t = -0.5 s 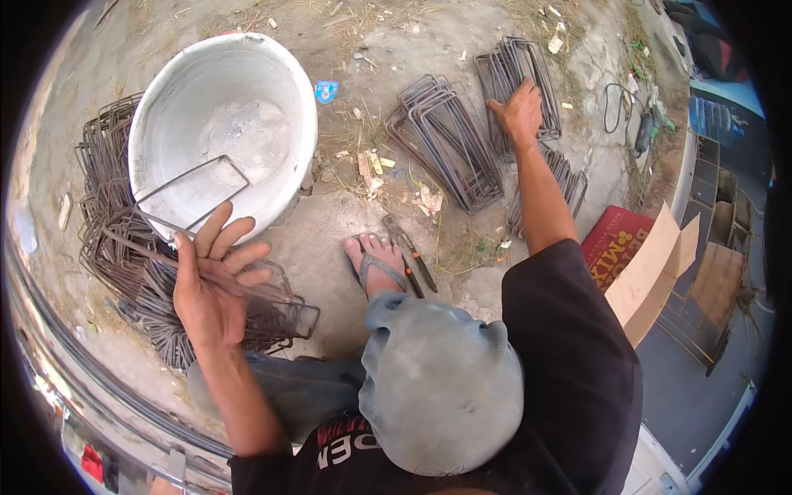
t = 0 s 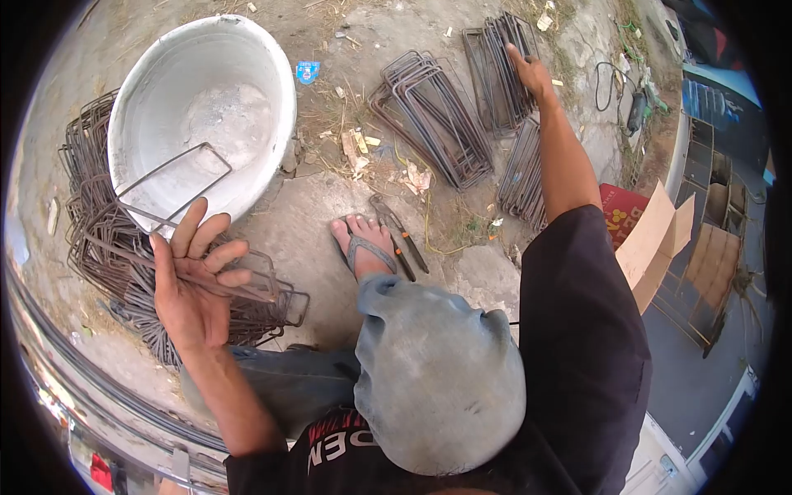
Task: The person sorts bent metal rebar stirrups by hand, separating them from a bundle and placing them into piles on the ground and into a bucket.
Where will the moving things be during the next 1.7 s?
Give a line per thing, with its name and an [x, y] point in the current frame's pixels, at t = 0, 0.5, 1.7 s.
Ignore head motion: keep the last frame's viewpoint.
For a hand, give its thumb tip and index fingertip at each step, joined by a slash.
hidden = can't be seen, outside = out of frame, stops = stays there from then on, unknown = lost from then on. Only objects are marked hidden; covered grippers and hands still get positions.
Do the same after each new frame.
bent rebar stirrup: [188, 265] [154, 287] [113, 351]
left hand: [152, 240]/[201, 202] [136, 291]/[146, 246] [92, 359]/[84, 326]
right hand: [506, 46]/[527, 59] [356, 443]/[315, 404] [265, 309]/[255, 275]

